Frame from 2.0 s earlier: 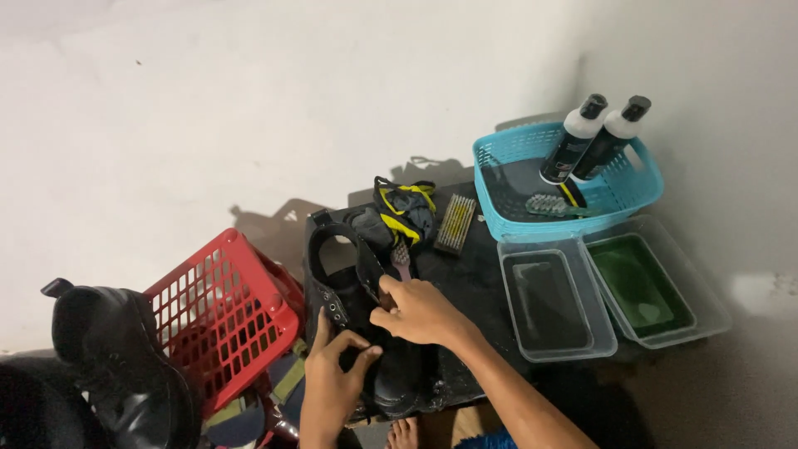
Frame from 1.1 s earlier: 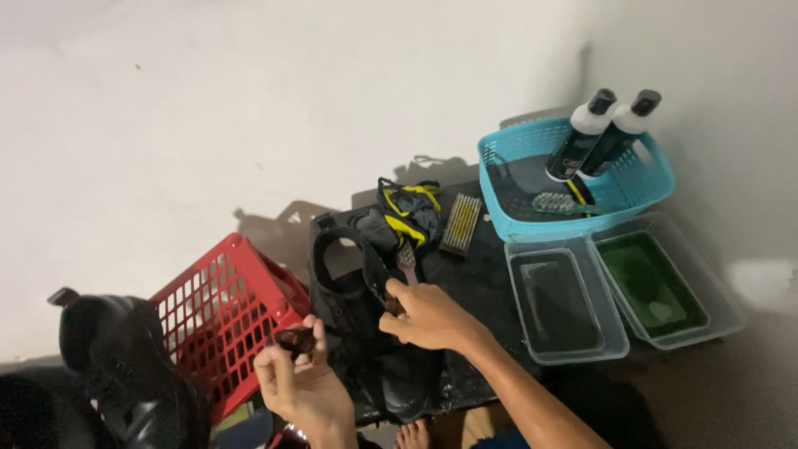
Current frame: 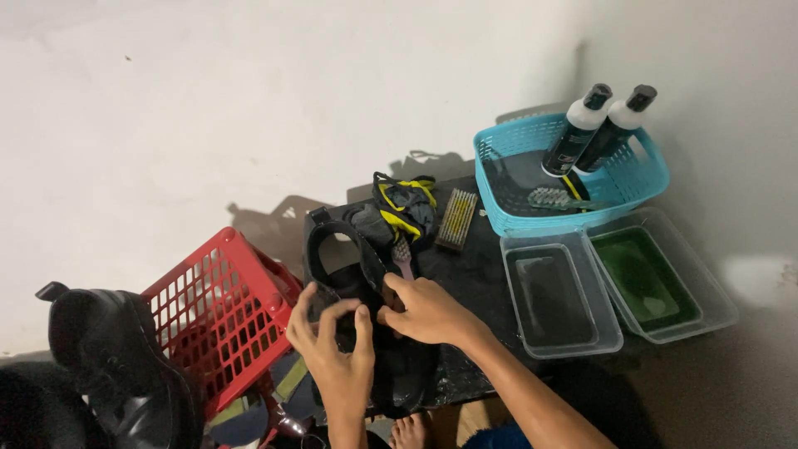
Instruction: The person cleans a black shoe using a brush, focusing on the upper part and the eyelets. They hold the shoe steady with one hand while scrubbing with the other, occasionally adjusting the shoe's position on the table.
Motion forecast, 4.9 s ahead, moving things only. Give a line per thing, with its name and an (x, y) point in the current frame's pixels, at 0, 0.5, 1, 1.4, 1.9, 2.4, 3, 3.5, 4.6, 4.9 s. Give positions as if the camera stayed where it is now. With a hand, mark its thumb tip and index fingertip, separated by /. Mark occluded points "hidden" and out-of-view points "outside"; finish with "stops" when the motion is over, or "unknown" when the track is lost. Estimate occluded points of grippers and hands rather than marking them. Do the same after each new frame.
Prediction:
left hand: (367, 314)/(359, 307) (347, 313)/(330, 307) (404, 364)/(380, 315) (390, 358)/(386, 334) (388, 352)/(389, 343) (352, 319)/(346, 315) (374, 331)/(372, 308) (374, 331)/(373, 307) (370, 335)/(362, 322) (371, 336)/(362, 319)

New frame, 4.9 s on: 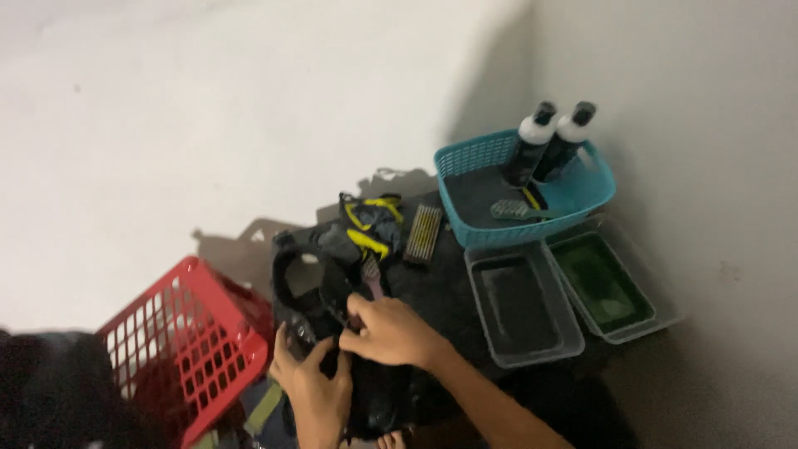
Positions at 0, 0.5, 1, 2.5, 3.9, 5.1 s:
black leather boot with metal eyelets: (333, 334) (331, 325) (320, 322) stops
left hand: (344, 358)/(335, 341) (345, 346)/(337, 330) (335, 339)/(325, 320) (316, 334)/(317, 326) (335, 339)/(329, 328) (329, 329)/(326, 313)
right hand: (348, 340)/(360, 327) (344, 333)/(360, 321) (337, 329)/(351, 314) (338, 320)/(356, 317) (342, 315)/(354, 291) (344, 320)/(353, 295)

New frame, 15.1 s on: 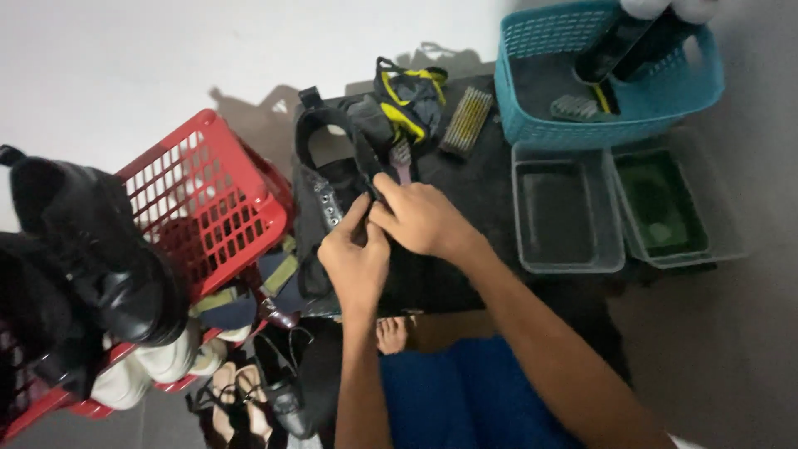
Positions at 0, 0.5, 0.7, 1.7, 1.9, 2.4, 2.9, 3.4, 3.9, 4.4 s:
left hand: (370, 226)/(366, 198) (372, 225)/(369, 197) (376, 226)/(375, 197) (377, 222)/(374, 194) (379, 222)/(376, 196) (382, 224)/(378, 197) (381, 221)/(377, 194) (380, 219)/(375, 194) (381, 219)/(355, 176) (400, 215)/(387, 182)
right hand: (371, 206)/(384, 199) (373, 207)/(387, 200) (377, 208)/(392, 201) (379, 203)/(390, 200) (377, 204)/(392, 201) (385, 206)/(393, 195) (380, 207)/(391, 201) (381, 205)/(390, 194) (385, 204)/(393, 194) (397, 201)/(393, 190)

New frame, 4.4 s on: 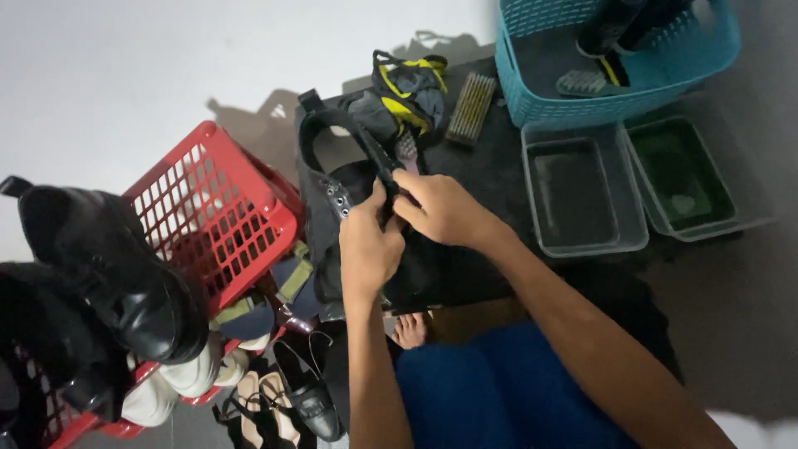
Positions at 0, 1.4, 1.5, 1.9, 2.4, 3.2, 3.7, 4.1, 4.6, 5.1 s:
left hand: (400, 212)/(385, 180) (368, 180)/(355, 160) (366, 178)/(353, 159) (365, 180)/(352, 163) (367, 179)/(354, 161) (368, 180)/(353, 164) (364, 182)/(358, 163) (359, 185)/(353, 166) (367, 185)/(345, 168) (365, 184)/(353, 167)
right hand: (397, 198)/(392, 187) (391, 207)/(381, 181) (392, 209)/(380, 181) (391, 204)/(384, 182) (393, 209)/(385, 185) (397, 213)/(384, 174) (388, 209)/(387, 175) (393, 213)/(384, 175) (387, 212)/(383, 188) (396, 212)/(384, 182)

